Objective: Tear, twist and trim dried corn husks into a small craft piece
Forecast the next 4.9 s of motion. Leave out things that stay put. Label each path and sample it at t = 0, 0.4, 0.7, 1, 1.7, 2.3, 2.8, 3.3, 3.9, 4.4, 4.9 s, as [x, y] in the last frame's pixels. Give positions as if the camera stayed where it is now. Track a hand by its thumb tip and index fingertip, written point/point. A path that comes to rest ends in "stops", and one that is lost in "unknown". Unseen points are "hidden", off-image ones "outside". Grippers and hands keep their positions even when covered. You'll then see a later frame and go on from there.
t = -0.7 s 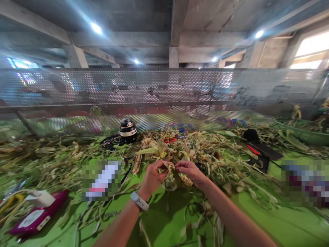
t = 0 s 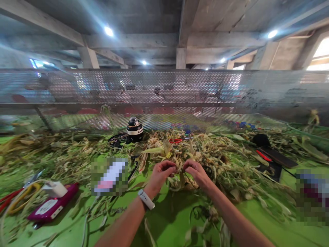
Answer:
left hand: [177, 169]/[176, 167] [172, 166]/[169, 166] [175, 167]/[174, 162] [172, 164]/[173, 159] [172, 165]/[174, 159] [172, 163]/[170, 164] [173, 165]/[170, 167] [169, 161]/[169, 164] [171, 166]/[167, 169] [182, 179]/[181, 178] [183, 172]/[180, 174]
right hand: [187, 170]/[185, 171] [188, 170]/[190, 172] [189, 171]/[190, 173] [187, 168]/[185, 169] [178, 178]/[178, 176] [186, 161]/[187, 163] [182, 163]/[185, 167] [181, 164]/[182, 166] [182, 163]/[183, 167] [179, 165]/[181, 170] [181, 163]/[184, 169]

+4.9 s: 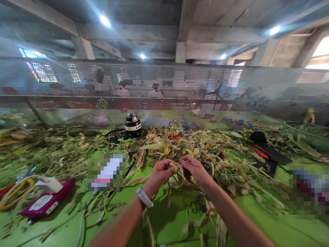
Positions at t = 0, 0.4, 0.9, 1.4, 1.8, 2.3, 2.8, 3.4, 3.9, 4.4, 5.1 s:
left hand: [181, 169]/[179, 170] [175, 167]/[171, 170] [173, 165]/[174, 164] [179, 168]/[178, 173] [177, 167]/[175, 169] [180, 169]/[177, 174] [182, 169]/[180, 170] [179, 166]/[177, 169] [177, 164]/[175, 168] [171, 161]/[170, 163] [172, 160]/[169, 162]
right hand: [180, 160]/[182, 166] [184, 158]/[184, 162] [183, 158]/[183, 159] [180, 160]/[179, 160] [179, 161]/[179, 164] [181, 161]/[181, 164] [179, 164]/[178, 165] [178, 167]/[179, 165] [184, 159]/[186, 164] [205, 145]/[205, 149] [196, 149]/[199, 156]

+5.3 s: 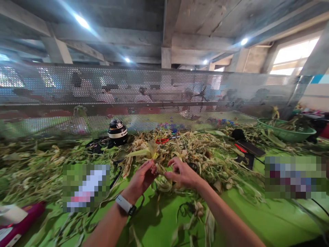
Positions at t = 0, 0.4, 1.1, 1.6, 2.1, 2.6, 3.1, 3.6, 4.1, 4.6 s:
pale green corn husk bundle: [161, 176] [162, 178] [162, 175] [160, 170] [154, 162] [153, 163] [153, 161] [153, 163] [148, 157] [149, 156]
black-handled scissors: [191, 166] [191, 166] [191, 166] [191, 166] [191, 166] [189, 167] [188, 167] [192, 162] [184, 168] [172, 173]
left hand: [157, 163]/[154, 164] [156, 161]/[154, 165] [147, 157]/[146, 166] [162, 164]/[167, 170] [159, 163]/[160, 165] [159, 166]/[158, 164] [158, 165]/[156, 164] [159, 167]/[158, 163] [156, 162]/[155, 161] [155, 159]/[154, 156]
right hand: [166, 173]/[169, 169] [164, 173]/[174, 181] [169, 170]/[168, 173] [167, 175]/[164, 175] [188, 156]/[185, 152] [192, 172]/[191, 165] [195, 169]/[193, 165] [197, 162]/[198, 159] [183, 169]/[185, 171] [173, 173]/[177, 181]

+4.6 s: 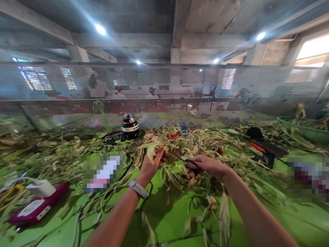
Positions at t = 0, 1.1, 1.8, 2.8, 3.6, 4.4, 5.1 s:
pale green corn husk bundle: [160, 147] [157, 147] [153, 145] [154, 143] [164, 149] [172, 154] [167, 150]
black-handled scissors: [185, 162] [179, 160] [180, 165] [183, 160] [181, 174] hidden hidden
left hand: [166, 150]/[165, 148] [162, 151]/[164, 148] [160, 146]/[160, 147] [159, 146]/[160, 149] [170, 152]/[169, 153] [176, 157]/[178, 160] [171, 153]/[172, 160]
right hand: [185, 163]/[189, 173] [177, 162]/[183, 169] [181, 163]/[185, 177] [185, 165]/[185, 169] [188, 170]/[184, 171] [172, 166]/[175, 171] [179, 160]/[174, 157]

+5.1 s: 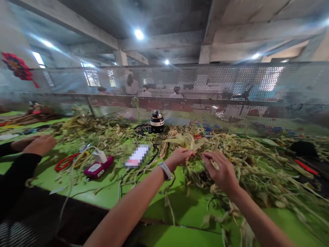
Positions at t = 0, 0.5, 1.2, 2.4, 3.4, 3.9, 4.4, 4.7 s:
pale green corn husk bundle: [191, 148] [182, 166] [191, 161] [188, 165] [189, 161] [195, 164] [193, 162] [190, 156]
left hand: [195, 151]/[195, 158] [180, 174]/[186, 168] [194, 159]/[190, 159] [186, 157]/[183, 157] [187, 155]/[188, 154] [194, 167]/[197, 163] [199, 170]/[199, 170] [192, 160]/[193, 165]
right hand: [203, 159]/[198, 156] [193, 174]/[193, 181] [193, 157]/[193, 156] [190, 164]/[190, 159] [190, 162]/[190, 162] [196, 155]/[195, 158] [198, 160]/[194, 159] [191, 168]/[185, 161]

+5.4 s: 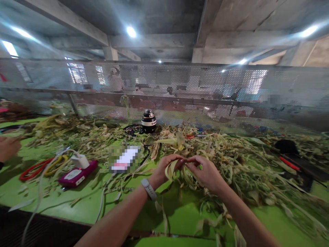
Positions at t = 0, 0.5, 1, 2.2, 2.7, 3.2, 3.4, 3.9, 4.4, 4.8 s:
pale green corn husk bundle: [181, 169] [181, 169] [178, 167] [178, 169] [181, 170] [178, 170] [177, 171] [175, 175] [187, 169] [189, 164]
left hand: [186, 163]/[187, 162] [184, 164]/[184, 164] [181, 160]/[182, 159] [185, 165]/[183, 157] [185, 163]/[182, 155] [184, 164]/[183, 161] [185, 165]/[183, 163] [186, 174]/[187, 173] [189, 173]/[188, 171] [189, 175]/[186, 178]
right hand: [187, 164]/[185, 164] [187, 165]/[185, 166] [181, 175]/[181, 176] [186, 163]/[186, 166] [187, 161]/[188, 164] [186, 162]/[187, 162] [184, 165]/[184, 161] [178, 173]/[178, 170] [185, 160]/[187, 166] [188, 159]/[188, 162]

